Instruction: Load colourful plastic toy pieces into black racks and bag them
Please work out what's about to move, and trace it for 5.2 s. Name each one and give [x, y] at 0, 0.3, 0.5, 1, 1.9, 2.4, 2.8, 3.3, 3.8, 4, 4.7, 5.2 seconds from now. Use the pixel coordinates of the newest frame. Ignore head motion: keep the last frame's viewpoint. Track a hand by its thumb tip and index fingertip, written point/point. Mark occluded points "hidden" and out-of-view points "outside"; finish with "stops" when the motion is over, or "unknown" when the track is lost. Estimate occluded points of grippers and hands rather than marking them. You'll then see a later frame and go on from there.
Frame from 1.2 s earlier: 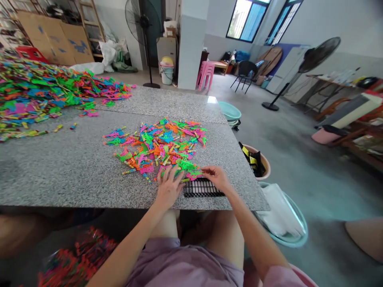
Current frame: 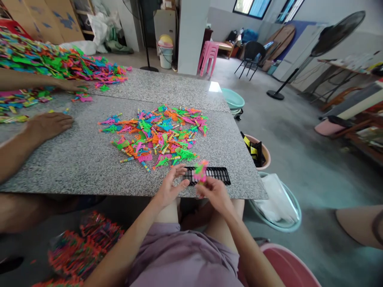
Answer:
black plastic rack: [207, 175] [207, 175] [207, 175] [204, 180] [206, 180] [199, 180] [199, 179] [188, 186] [197, 184] [197, 183] [196, 185] [191, 177]
pink and green toy gun: [201, 171] [200, 177] [196, 176] [185, 174] [184, 174] [188, 175] [186, 175] [165, 178] [165, 179] [165, 177] [165, 182] [169, 180]
green toy gun: hidden hidden hidden hidden hidden hidden hidden [183, 153] [208, 151] [211, 152] [174, 169] [168, 170]
left hand: [191, 184]/[189, 175] [202, 208]/[202, 192] [200, 208]/[200, 194] [186, 197]/[187, 188] [187, 183]/[186, 183] [189, 184]/[189, 182] [189, 183]/[187, 179] [170, 188]/[170, 187] [171, 187]/[171, 186] [171, 188]/[171, 186] [171, 190]/[171, 190] [175, 190]/[174, 187]
right hand: [196, 185]/[198, 188] [188, 182]/[191, 185] [185, 182]/[189, 184] [205, 177]/[206, 168] [206, 177]/[207, 168] [207, 178]/[207, 168] [206, 177]/[206, 168] [190, 162]/[185, 150] [209, 154]/[212, 149] [208, 158]/[214, 155] [171, 173]/[169, 170] [192, 158]/[190, 152]

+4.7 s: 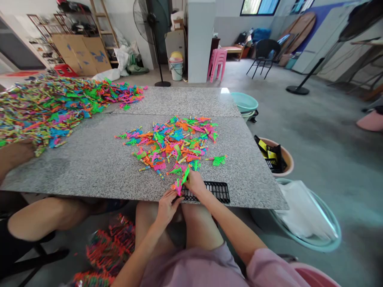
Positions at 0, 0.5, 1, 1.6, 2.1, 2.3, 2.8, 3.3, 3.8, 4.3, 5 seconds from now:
black plastic rack: [205, 192] [198, 184] [203, 184] [205, 184] [205, 183] [206, 183] [201, 182] [204, 182] [199, 183] [201, 181] [196, 181]
green toy gun: [218, 161] [225, 159] [221, 154] [191, 187] [186, 185] [187, 186] [191, 185] [188, 185] [182, 183] [184, 181] hidden
pink and green toy gun: hidden hidden hidden hidden hidden hidden hidden hidden [198, 163] [182, 176] [177, 182]
left hand: [184, 196]/[184, 196] [186, 196]/[186, 193] [187, 197]/[187, 194] [185, 198]/[185, 194] [185, 189]/[187, 175] [189, 192]/[184, 170] [186, 187]/[189, 179] [184, 188]/[187, 182] [178, 187]/[181, 180] [179, 187]/[181, 180] [179, 184]/[181, 175]
right hand: [183, 179]/[182, 177] [203, 165]/[201, 159] [217, 161]/[219, 162] [188, 194]/[189, 195] [187, 194]/[186, 191] [186, 192]/[185, 192] [197, 162]/[188, 155] [184, 158]/[184, 153] [207, 164]/[204, 163] [179, 178]/[177, 179] [192, 160]/[192, 156]

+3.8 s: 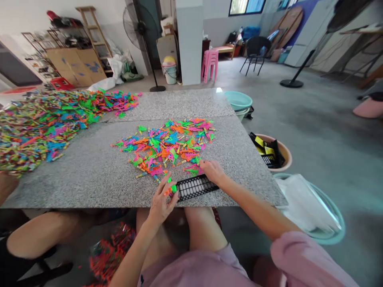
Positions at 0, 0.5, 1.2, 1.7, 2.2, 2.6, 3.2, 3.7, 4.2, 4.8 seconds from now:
pink and green toy gun: [194, 166] [180, 181] [173, 187] [174, 187] hidden hidden hidden hidden hidden hidden
orange and pink toy gun: hidden hidden [191, 157] [195, 175] [185, 185] [179, 189] [177, 187] [174, 186] stops
blue and green toy gun: hidden hidden hidden [199, 157] [199, 157] [199, 157] [195, 154] [201, 154] [189, 176] [189, 174]
right hand: [204, 166]/[200, 166] [177, 182]/[175, 183] [189, 163]/[188, 159] [187, 186]/[187, 185] [181, 194]/[182, 191] [180, 195]/[179, 190] [202, 166]/[193, 162] [200, 161]/[206, 155] [186, 187]/[184, 184] [183, 182]/[181, 180]

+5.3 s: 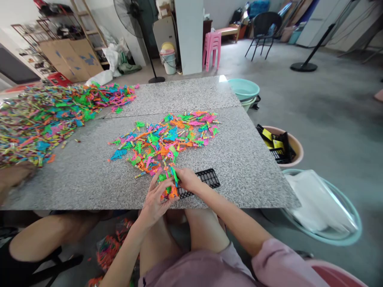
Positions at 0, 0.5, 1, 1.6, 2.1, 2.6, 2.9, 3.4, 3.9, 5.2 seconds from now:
orange and blue toy gun: hidden hidden [191, 149] [200, 153] [186, 182] [179, 188] [180, 187] [175, 189] [172, 190] [173, 192]
pink and green toy gun: hidden hidden hidden hidden hidden hidden hidden [207, 135] [189, 168] [174, 175]
left hand: [177, 195]/[174, 187] [175, 193]/[173, 185] [177, 193]/[181, 188] [177, 194]/[181, 188] [175, 193]/[177, 196] [174, 193]/[179, 180] [175, 196]/[183, 177] [178, 193]/[176, 186] [177, 195]/[177, 187] [175, 193]/[180, 185]

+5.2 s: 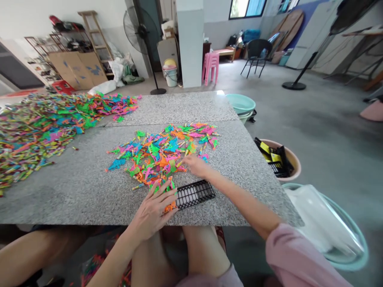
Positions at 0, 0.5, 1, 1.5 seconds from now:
blue and pink toy gun: [203, 158] [203, 158] [203, 158] [186, 204]
right hand: [188, 168]/[181, 168] [205, 156]/[200, 157] [204, 158]/[201, 159] [181, 206]/[181, 205]

